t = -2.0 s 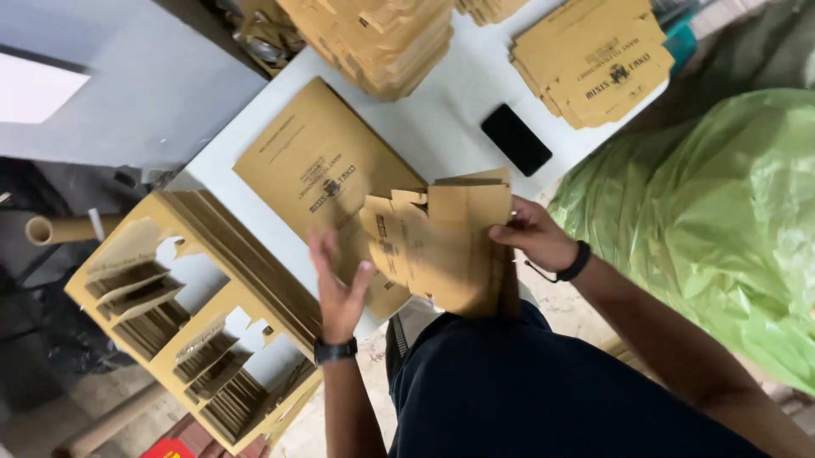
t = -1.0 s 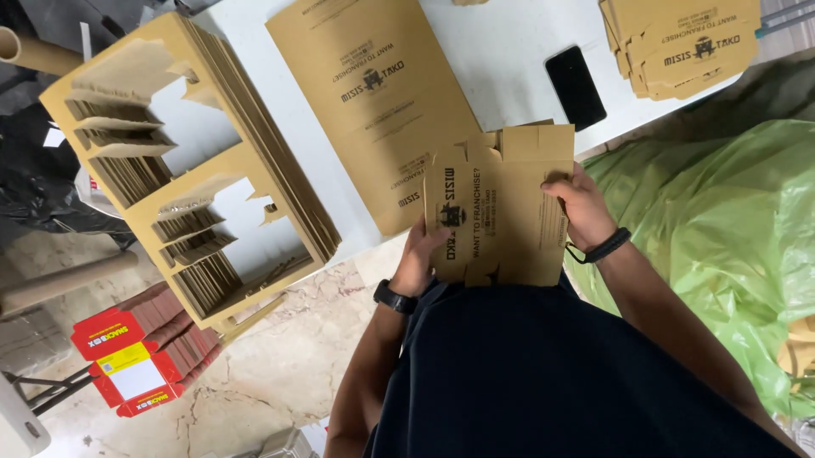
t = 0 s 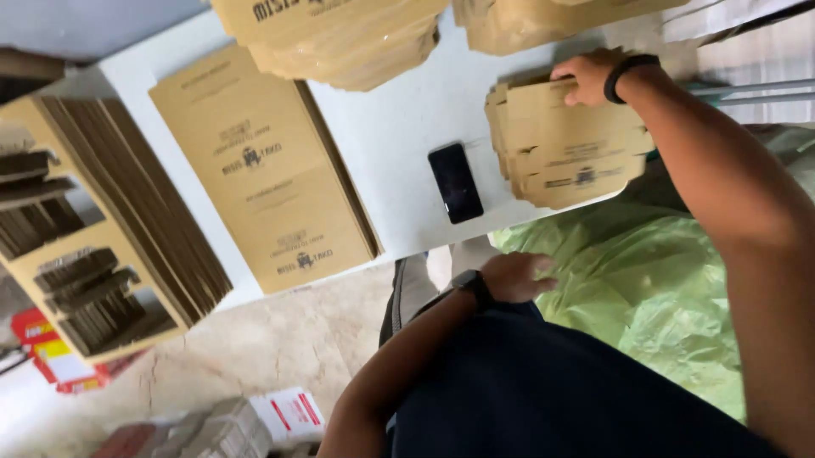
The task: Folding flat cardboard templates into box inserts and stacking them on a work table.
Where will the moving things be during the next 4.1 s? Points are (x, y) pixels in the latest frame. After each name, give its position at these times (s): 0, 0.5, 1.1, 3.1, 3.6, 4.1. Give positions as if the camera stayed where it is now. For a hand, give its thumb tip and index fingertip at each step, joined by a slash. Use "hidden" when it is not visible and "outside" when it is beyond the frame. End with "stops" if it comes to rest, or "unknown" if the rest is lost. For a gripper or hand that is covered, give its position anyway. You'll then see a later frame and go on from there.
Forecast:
bunch of brown die-cut box blanks: (573, 137) (576, 129) (511, 164) stops
left hand: (558, 283)/(552, 261) (331, 280)/(329, 274) (294, 274)/(281, 267) (266, 244)/(267, 252) (247, 263)/(266, 257) (259, 258)/(268, 253)
right hand: (566, 100)/(552, 74) (565, 97)/(547, 65) (367, 258)/(380, 227) unknown

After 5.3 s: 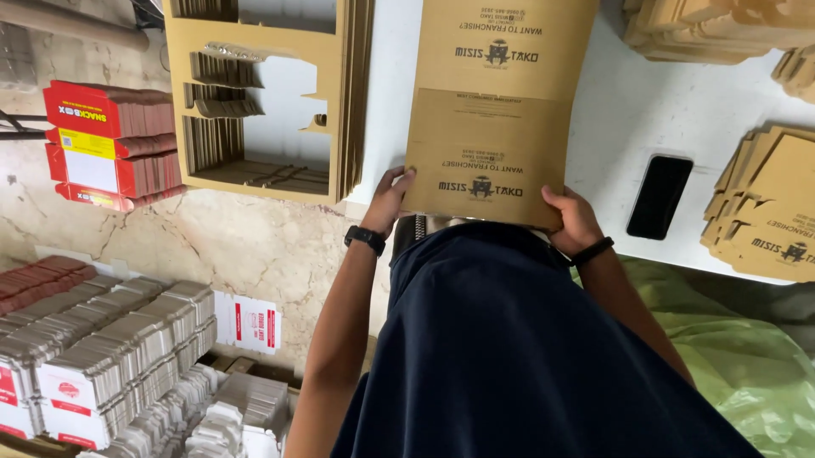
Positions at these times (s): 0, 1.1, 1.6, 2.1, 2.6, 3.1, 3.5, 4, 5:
bunch of large printed brown cardboard sheets: (497, 70) (495, 70) (496, 69) (498, 70) (500, 61) (517, 27) (517, 31) (511, 66) (504, 75)
left hand: (415, 169)/(413, 170) (418, 170)/(409, 166) (418, 161)/(396, 149) (431, 166)/(420, 151) (398, 123)/(414, 136) (447, 54)/(436, 39) (446, 19)/(443, 35) (439, 60)/(443, 71) (408, 153)/(411, 125)
right hand: (533, 179)/(542, 179) (536, 183)/(551, 182) (556, 176)/(553, 171) (549, 169)/(548, 165) (566, 137)/(563, 122) (590, 49)/(606, 70) (583, 25)/(588, 38) (574, 67)/(580, 79) (595, 173)/(594, 153)

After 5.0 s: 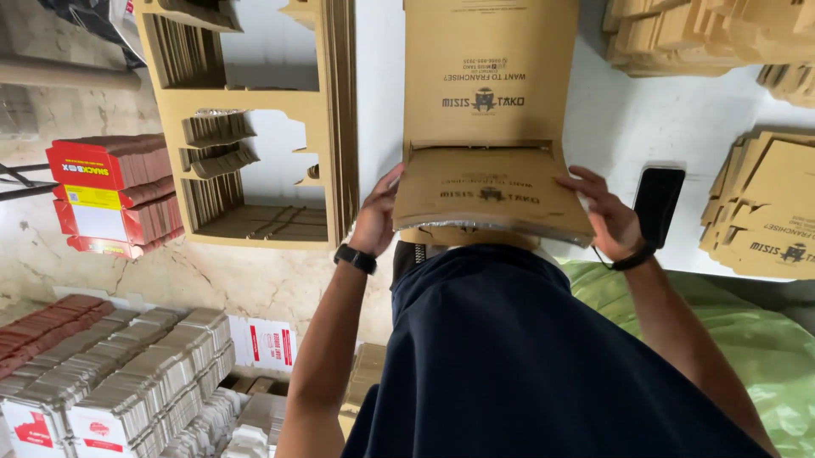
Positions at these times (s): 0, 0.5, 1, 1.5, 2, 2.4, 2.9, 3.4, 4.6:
bunch of large printed brown cardboard sheets: (485, 114) (485, 120) (481, 124) (483, 129) (480, 146) (480, 145) (483, 135) (485, 124) (484, 122)
left hand: (400, 194)/(401, 165) (424, 205)/(425, 186) (429, 269)/(406, 216) (427, 253)/(406, 219) (422, 236)/(412, 236) (430, 236)/(419, 234) (431, 236)/(419, 233) (436, 228)/(411, 219) (429, 200)/(415, 217)
right hand: (583, 203)/(579, 186) (560, 193)/(558, 178) (523, 266)/(552, 210) (533, 263)/(532, 219) (432, 247)/(440, 259) (434, 243)/(437, 251) (442, 243)/(447, 248) (435, 244)/(450, 255) (424, 218)/(445, 233)

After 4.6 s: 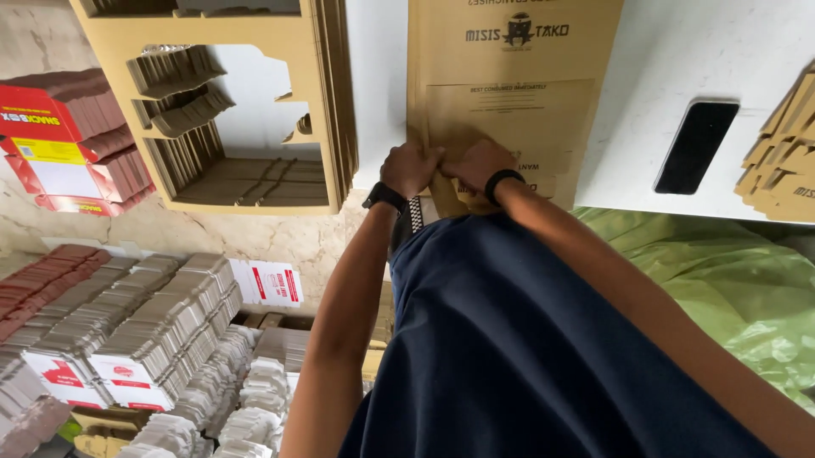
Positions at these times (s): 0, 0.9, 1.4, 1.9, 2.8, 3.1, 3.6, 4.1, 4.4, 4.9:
bunch of large printed brown cardboard sheets: (513, 48) (513, 47) (514, 40) (514, 49) (515, 49) (514, 48) (525, 38) (521, 48) (528, 36) (523, 25)
left hand: (444, 148)/(426, 167) (439, 164)/(427, 173) (451, 151)/(434, 162) (445, 159)/(422, 148) (456, 147)/(430, 132) (438, 138)/(432, 148) (452, 147)/(444, 154) (464, 192)/(436, 168) (449, 203)/(422, 166) (595, 135)/(553, 47)
right hand: (440, 172)/(463, 188) (451, 162)/(462, 174) (457, 165)/(456, 175) (451, 134)/(463, 167) (451, 136)/(456, 159) (448, 165)/(461, 177) (454, 149)/(463, 158) (566, 168)/(586, 175) (576, 173)/(569, 181) (547, 176)/(549, 185)

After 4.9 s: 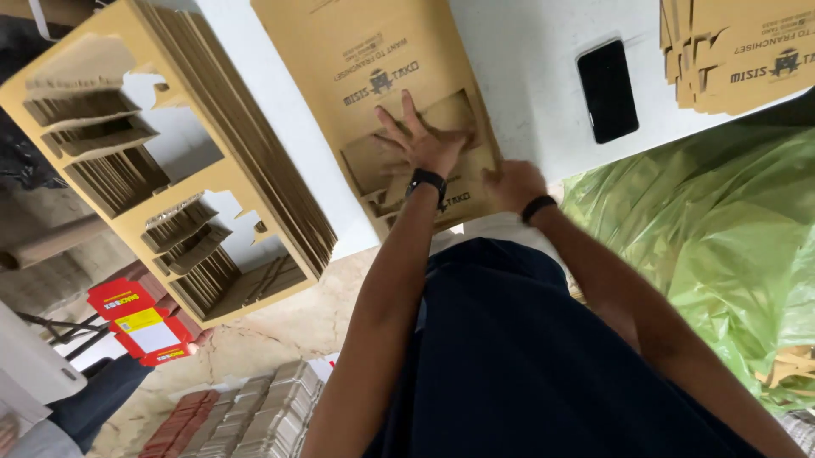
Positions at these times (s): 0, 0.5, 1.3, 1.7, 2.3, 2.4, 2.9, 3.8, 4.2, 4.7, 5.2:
bunch of large printed brown cardboard sheets: (379, 89) (384, 91) (381, 94) (384, 99) (388, 103) (390, 99) (388, 99) (338, 101) (340, 109) (341, 113) (347, 116)
bunch of brown die-cut box blanks: hidden hidden hidden hidden hidden hidden (422, 171) (407, 175) (413, 181) (401, 174) (411, 159)
left hand: (478, 135)/(402, 93) (492, 162)/(425, 109) (483, 191)/(443, 124) (480, 190)/(445, 122) (465, 188)/(442, 125) (464, 188)/(445, 122) (466, 172)/(420, 119) (443, 176)/(429, 139) (437, 181)/(418, 138) (445, 239)/(431, 217) (435, 212)/(427, 202)
right hand: (474, 183)/(488, 189) (496, 167)/(500, 159) (483, 184)/(494, 184) (478, 172)/(478, 183) (475, 171)/(478, 181) (483, 171)/(488, 183) (473, 158)/(502, 163) (403, 167)/(451, 173) (420, 147)/(451, 166) (444, 112)/(442, 146) (459, 205)/(465, 204)

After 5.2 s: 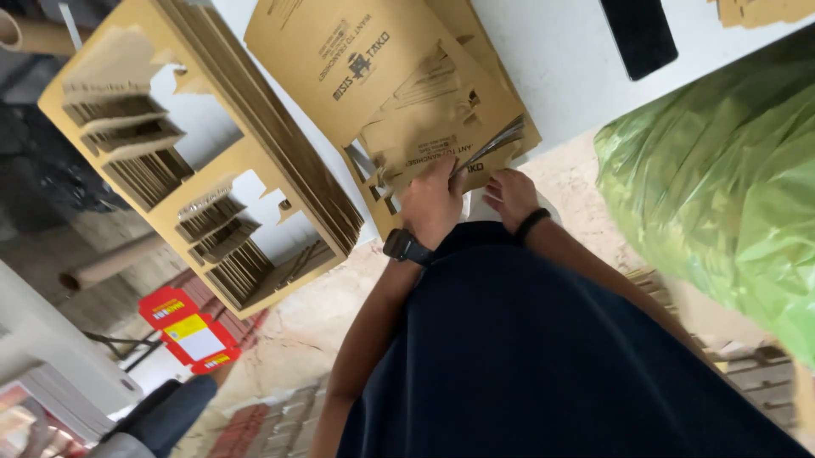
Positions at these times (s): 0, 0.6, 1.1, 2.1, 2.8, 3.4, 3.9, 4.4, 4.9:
bunch of large printed brown cardboard sheets: (363, 76) (382, 77) (372, 69) (367, 79) (324, 66) (229, 37) (368, 57) (427, 91) (405, 70)
bunch of brown die-cut box blanks: (433, 127) (433, 129) (741, 73) outside stops
left hand: (464, 168)/(454, 160) (444, 157)/(435, 163) (466, 179)/(452, 182) (481, 186)/(473, 172) unknown
right hand: (488, 168)/(495, 170) (476, 150)/(489, 150) (796, 113)/outside outside (494, 114)/(498, 69) (473, 95)/(518, 45) (447, 125)/(470, 86) (493, 127)/(489, 92) (487, 96)/(486, 94)

